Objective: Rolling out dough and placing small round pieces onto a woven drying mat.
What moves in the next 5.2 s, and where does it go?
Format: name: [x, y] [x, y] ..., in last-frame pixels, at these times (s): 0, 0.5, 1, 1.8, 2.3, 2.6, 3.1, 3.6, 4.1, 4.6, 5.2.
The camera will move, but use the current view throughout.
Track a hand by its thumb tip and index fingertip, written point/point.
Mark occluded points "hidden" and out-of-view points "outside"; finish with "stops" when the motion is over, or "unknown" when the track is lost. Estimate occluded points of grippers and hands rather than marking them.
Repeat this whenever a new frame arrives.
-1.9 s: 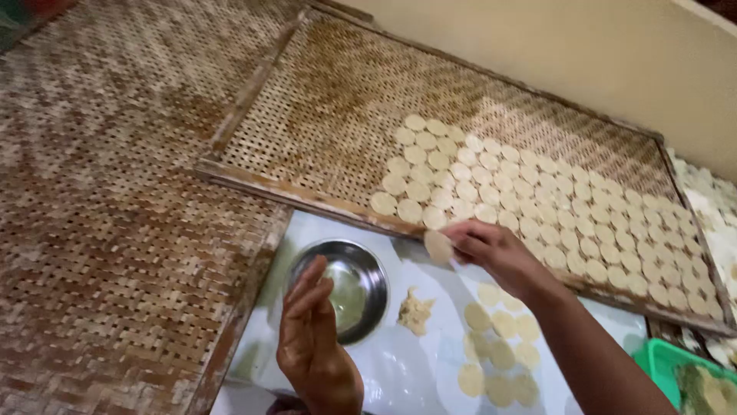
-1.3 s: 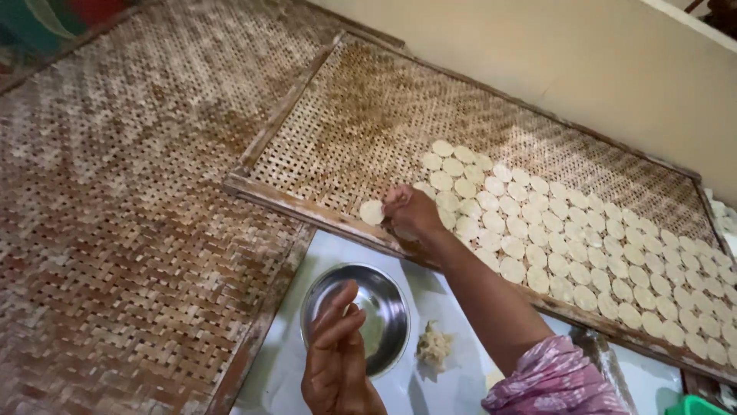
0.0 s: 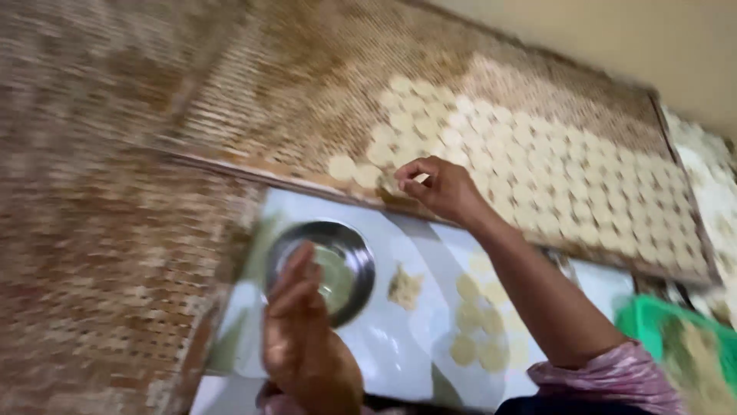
round dough disc: [492, 356] [492, 356] [491, 338] [517, 312] [411, 172] [337, 146] [354, 152] [355, 150] stops
round dough disc: [519, 354] [519, 354] [519, 354] [519, 354] [519, 354] [519, 354] [519, 354] [519, 354] [519, 354] [519, 354] [518, 339]
left hand: [323, 304]/[318, 290] [326, 284]/[324, 272] [337, 283]/[335, 271] [336, 288]/[336, 266] [308, 273]/[312, 257] [312, 272]/[311, 255] [321, 278]/[315, 257] [316, 282]/[316, 254] [317, 260]/[307, 249] [303, 269]/[281, 245] [314, 266]/[302, 251]
right hand: [406, 187]/[402, 180] [511, 341]/[515, 338] [502, 354]/[508, 339] [541, 308]/[526, 303] [423, 165]/[417, 154] [350, 141]/[348, 135] [370, 149]/[369, 143] [377, 149]/[374, 149] [428, 171]/[411, 164] [550, 333]/[555, 326] [532, 342]/[530, 325]

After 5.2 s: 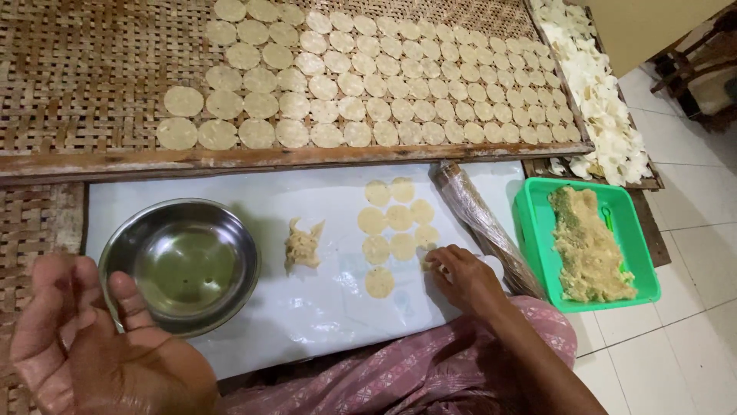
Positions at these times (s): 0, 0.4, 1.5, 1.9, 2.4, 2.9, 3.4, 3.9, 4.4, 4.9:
round dough disc: [433, 266] [444, 254] [155, 78] [189, 86] [181, 86] [184, 89] [179, 87] [172, 88] [165, 87] [165, 84]
left hand: [69, 324]/[52, 304] [91, 314]/[66, 297] [174, 311]/[176, 291] [180, 308]/[176, 292] [175, 312]/[172, 295] [178, 317]/[174, 301] [190, 312]/[186, 282] [183, 320]/[190, 301] [183, 317]/[185, 299] [200, 310]/[185, 308]
right hand: [436, 274]/[431, 259] [457, 254]/[448, 248] [176, 66]/[164, 58] [216, 77]/[204, 72] [211, 77]/[201, 79] [209, 83]/[209, 82] [212, 85]/[206, 82] [207, 79]/[211, 79] [207, 82]/[214, 83] [248, 84]/[226, 85]

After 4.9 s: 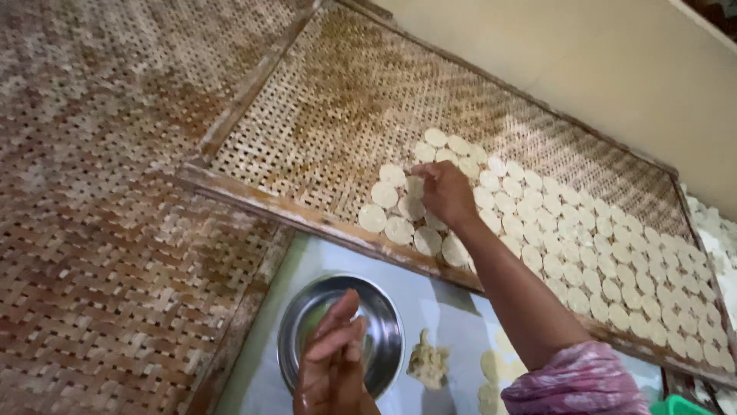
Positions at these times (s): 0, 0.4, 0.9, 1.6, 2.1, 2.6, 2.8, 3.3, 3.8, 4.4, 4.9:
round dough disc: hidden [488, 402] [488, 402] [487, 399] [484, 397] [510, 330] [466, 232] [388, 148] [403, 157] stops
left hand: [357, 346]/[355, 339] [356, 326]/[346, 308] [349, 327]/[340, 303] [354, 332]/[344, 308] [357, 334]/[349, 311] [365, 335]/[364, 312] [366, 331]/[362, 314] [361, 344]/[361, 302] [372, 345]/[377, 332] [371, 345]/[377, 330] [341, 349]/[351, 328]
right hand: [432, 181]/[413, 176] [495, 275]/[488, 285] [487, 414]/[501, 404] [498, 401]/[495, 403] [492, 409]/[488, 394] [530, 324]/[516, 319] [487, 225]/[472, 224] [404, 145]/[402, 142] [419, 161]/[421, 160] [425, 162]/[417, 164] [495, 197]/[483, 210]

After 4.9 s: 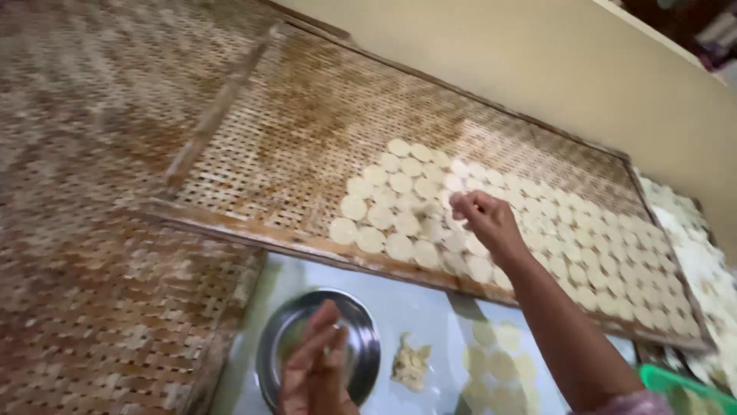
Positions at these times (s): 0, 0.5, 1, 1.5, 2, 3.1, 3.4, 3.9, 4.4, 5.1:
round dough disc: [531, 376] [531, 376] [539, 373] [546, 355] [504, 266] [368, 150] [366, 150] [369, 144] stops
left hand: [322, 362]/[331, 339] [295, 347]/[297, 330] [318, 339]/[304, 319] [325, 344]/[314, 330] [318, 343]/[317, 329] [357, 363]/[359, 360] [359, 364]/[364, 360] [348, 360]/[330, 356] [318, 351]/[312, 338] [320, 353]/[305, 339]
right hand: [459, 198]/[452, 211] [574, 382]/[571, 373] [528, 386]/[536, 376] [558, 369]/[549, 358] [522, 259]/[515, 251] [388, 150]/[383, 143] [385, 153]/[379, 149] [408, 147]/[388, 134] [536, 296]/[528, 289] [505, 389]/[514, 380]

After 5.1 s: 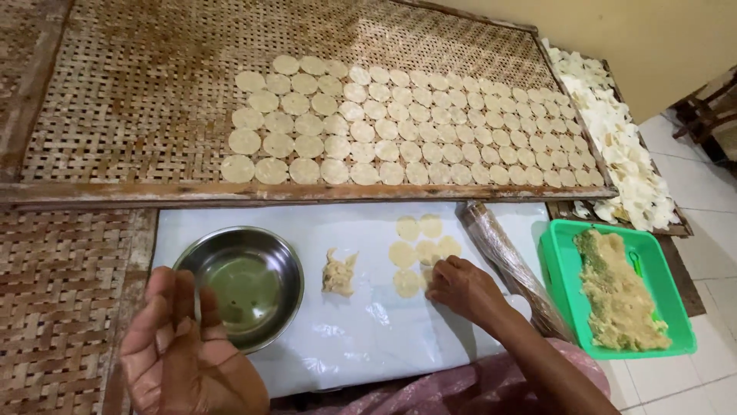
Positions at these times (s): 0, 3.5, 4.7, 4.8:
round dough disc: [431, 278] [252, 62] [257, 66] [257, 66]
right hand: [432, 295]/[438, 285] [269, 60]/[265, 48] [289, 72]/[293, 85] [308, 86]/[315, 102]

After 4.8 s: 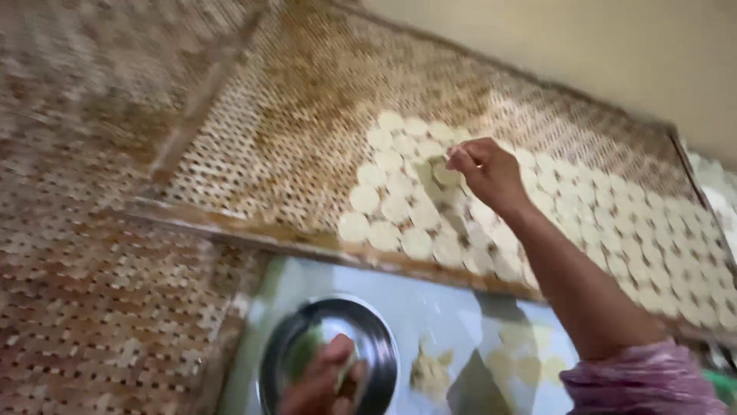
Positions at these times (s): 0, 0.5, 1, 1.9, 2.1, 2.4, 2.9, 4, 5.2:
round dough disc: [501, 364] [501, 364] [501, 364] [501, 359] [505, 362] [440, 315] [310, 221] [329, 226] [313, 182]
left hand: [346, 386]/[334, 370] outside/[378, 414] [454, 410]/[438, 354] [472, 395]/[467, 357] [478, 403]/[475, 365] outside/[491, 385] [423, 409]/[431, 383] [430, 409]/[442, 380] [434, 402]/[445, 378]
right hand: [452, 158]/[451, 174] [600, 358]/[590, 347] [531, 372]/[524, 358] [524, 362]/[508, 351] [519, 374]/[513, 366] [517, 332]/[510, 329] [324, 220]/[320, 210] [347, 220]/[340, 216] [320, 183]/[316, 172]

